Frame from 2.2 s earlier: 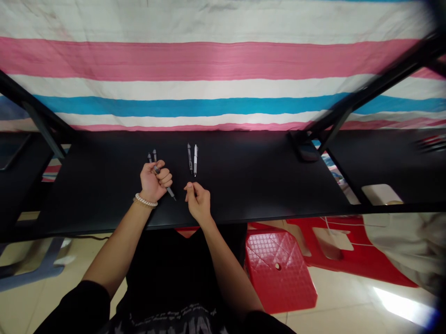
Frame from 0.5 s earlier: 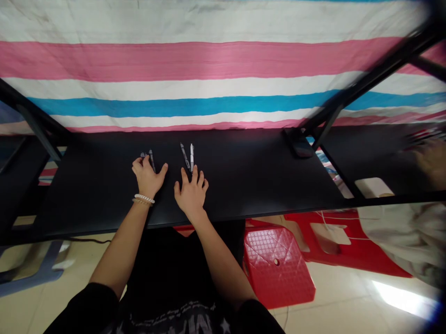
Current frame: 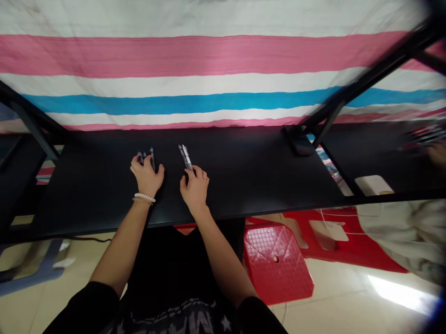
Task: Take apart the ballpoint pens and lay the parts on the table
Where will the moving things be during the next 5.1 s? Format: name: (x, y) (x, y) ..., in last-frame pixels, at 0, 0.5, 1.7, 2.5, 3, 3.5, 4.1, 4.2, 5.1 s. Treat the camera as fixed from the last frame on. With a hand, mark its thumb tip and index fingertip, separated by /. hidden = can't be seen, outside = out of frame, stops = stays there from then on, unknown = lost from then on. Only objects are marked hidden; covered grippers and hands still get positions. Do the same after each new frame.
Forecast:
gray ballpoint pen: (184, 158) (181, 163) (176, 165) (175, 164) (175, 169) stops
white ballpoint pen: (187, 159) (184, 164) (180, 165) (179, 165) (177, 168) stops
left hand: (162, 166)/(152, 156) (161, 167)/(154, 156) (160, 164)/(155, 156) (169, 163)/(166, 158) (170, 163)/(167, 159) (170, 164)/(168, 161) (171, 165)/(169, 163) stops

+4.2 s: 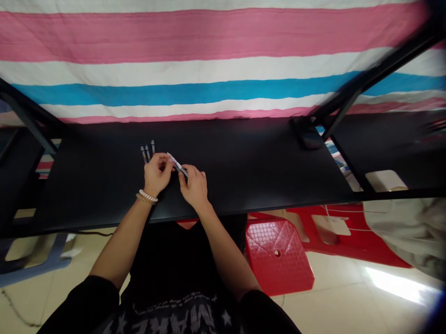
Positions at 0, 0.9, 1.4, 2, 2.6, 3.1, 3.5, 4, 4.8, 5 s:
left hand: (172, 160)/(170, 157) (172, 161)/(171, 158) (172, 161)/(171, 158) (172, 160)/(172, 158) (173, 160)/(172, 159) (173, 161)/(172, 158) (173, 160)/(172, 159) (170, 155)/(162, 149) (173, 156)/(166, 154) (174, 156)/(164, 157)
right hand: (181, 173)/(180, 168) (181, 173)/(179, 169) (181, 174)/(179, 169) (181, 174)/(180, 169) (181, 173)/(180, 169) (182, 173)/(180, 169) (186, 170)/(183, 168) (193, 168)/(190, 165) (185, 171)/(182, 168) (185, 172)/(182, 168)

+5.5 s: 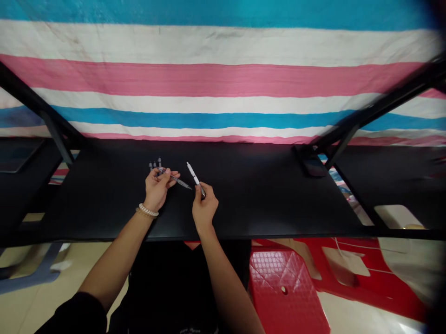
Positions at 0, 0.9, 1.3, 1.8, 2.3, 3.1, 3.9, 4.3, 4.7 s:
gray ballpoint pen: (175, 179) (175, 179) (176, 179) (176, 179) (175, 177) (176, 180) (176, 180) (176, 181) (164, 187)
white ballpoint pen: (195, 178) (186, 185) stops
left hand: (171, 169)/(166, 171) (175, 172)/(169, 170) (174, 172)/(168, 170) (175, 172)/(169, 171) (168, 169)/(164, 170) (172, 170)/(167, 170) (174, 171)/(168, 171) (176, 173)/(169, 171) (152, 162)/(161, 171)
right hand: (199, 186)/(198, 183) (190, 191)/(185, 184) (189, 190)/(186, 185) (189, 190)/(189, 182) (191, 189)/(189, 184) (188, 189)/(187, 186) (187, 190)/(186, 187) (189, 188)/(183, 195) (190, 187)/(186, 193)

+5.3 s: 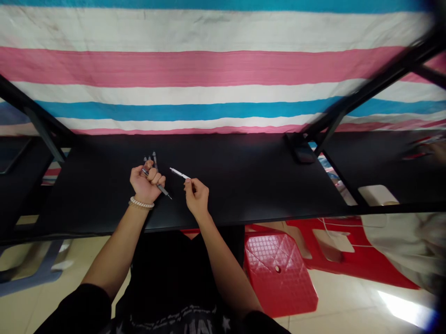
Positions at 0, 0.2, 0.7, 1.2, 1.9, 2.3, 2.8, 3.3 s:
gray ballpoint pen: (157, 185) (157, 185) (144, 178) stops
white ballpoint pen: (183, 176) (183, 176) (184, 175) (182, 177) (166, 179) (167, 182) (169, 185) (172, 186)
left hand: (141, 163)/(148, 169) (141, 163)/(147, 169) (130, 158)/(132, 164) (147, 165)/(134, 158) (164, 176)/(163, 175) (163, 177)/(162, 178) (165, 180)/(165, 179) (168, 180)/(168, 179)
right hand: (187, 179)/(184, 188) (187, 179)/(184, 188) (186, 184)/(182, 182) (191, 187)/(182, 188) (183, 183)/(177, 183) (181, 188)/(173, 185) (185, 189)/(178, 193) (187, 195)/(179, 191)

